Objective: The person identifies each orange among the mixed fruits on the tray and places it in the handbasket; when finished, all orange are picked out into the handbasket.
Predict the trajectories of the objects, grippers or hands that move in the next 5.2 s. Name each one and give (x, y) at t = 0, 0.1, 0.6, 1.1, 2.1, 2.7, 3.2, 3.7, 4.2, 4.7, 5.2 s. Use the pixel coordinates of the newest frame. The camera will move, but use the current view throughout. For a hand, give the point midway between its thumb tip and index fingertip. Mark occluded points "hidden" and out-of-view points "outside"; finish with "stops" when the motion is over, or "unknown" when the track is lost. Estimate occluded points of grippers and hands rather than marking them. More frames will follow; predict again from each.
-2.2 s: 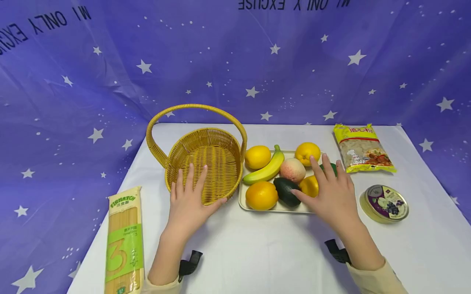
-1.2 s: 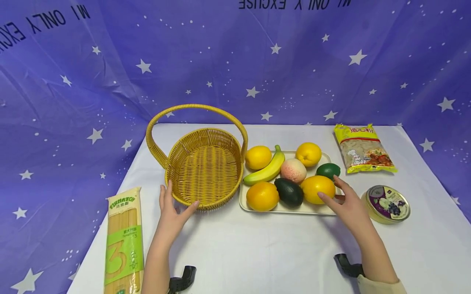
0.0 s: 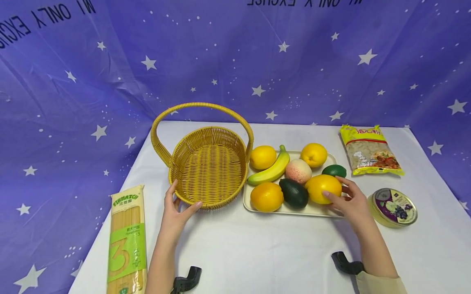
orange: (324, 189) (324, 188) (307, 179) (260, 179) (200, 179) (194, 182) stops
right hand: (332, 183) (333, 182) (315, 174) (266, 173) (200, 173) (192, 176) (193, 178) (194, 176) (207, 166) (254, 146) (317, 126)

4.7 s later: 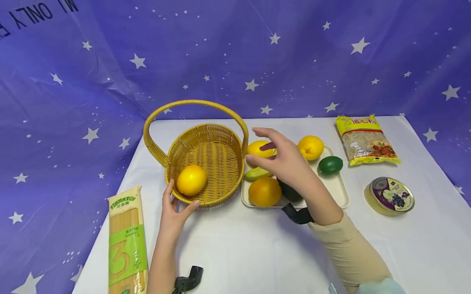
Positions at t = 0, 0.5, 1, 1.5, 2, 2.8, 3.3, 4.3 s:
orange: (310, 148) (310, 148) (310, 148) (310, 148) (310, 147) (316, 137) (307, 133) (249, 159)
right hand: (248, 142) (312, 119) (318, 130) (310, 136) (308, 139) (315, 128) (306, 125) (246, 153)

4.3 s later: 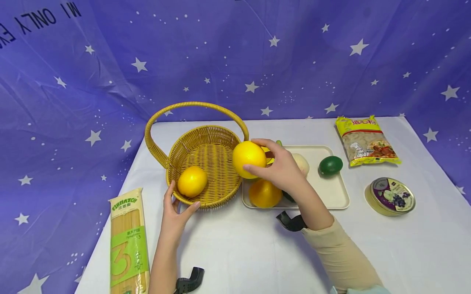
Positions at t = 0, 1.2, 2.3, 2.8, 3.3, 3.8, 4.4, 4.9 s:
orange: (249, 159) (214, 181) (212, 186) stops
right hand: (246, 154) (207, 178) (205, 180) (222, 168) (258, 164) (276, 178) (271, 191) (265, 190)

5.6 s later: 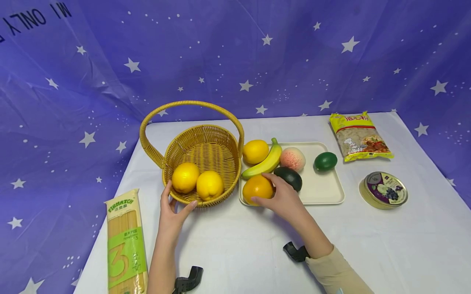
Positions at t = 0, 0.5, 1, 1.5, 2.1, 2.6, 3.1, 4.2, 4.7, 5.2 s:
darker orange: (258, 189) (258, 189) (257, 183) (249, 173) (230, 163) (212, 160) (206, 154) stops
right hand: (256, 186) (257, 186) (258, 179) (251, 170) (230, 158) (211, 155) (205, 148) (204, 151) stops

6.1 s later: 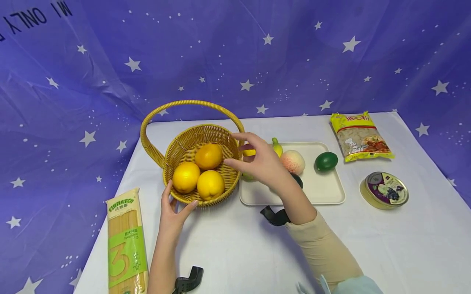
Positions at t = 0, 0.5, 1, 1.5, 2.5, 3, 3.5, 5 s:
orange: (251, 150) (251, 150) (251, 150) (254, 151) (254, 151) (257, 151) (235, 165) (213, 156)
right hand: (227, 147) (256, 133) (256, 139) (250, 144) (252, 145) (255, 145) (233, 159) (212, 151)

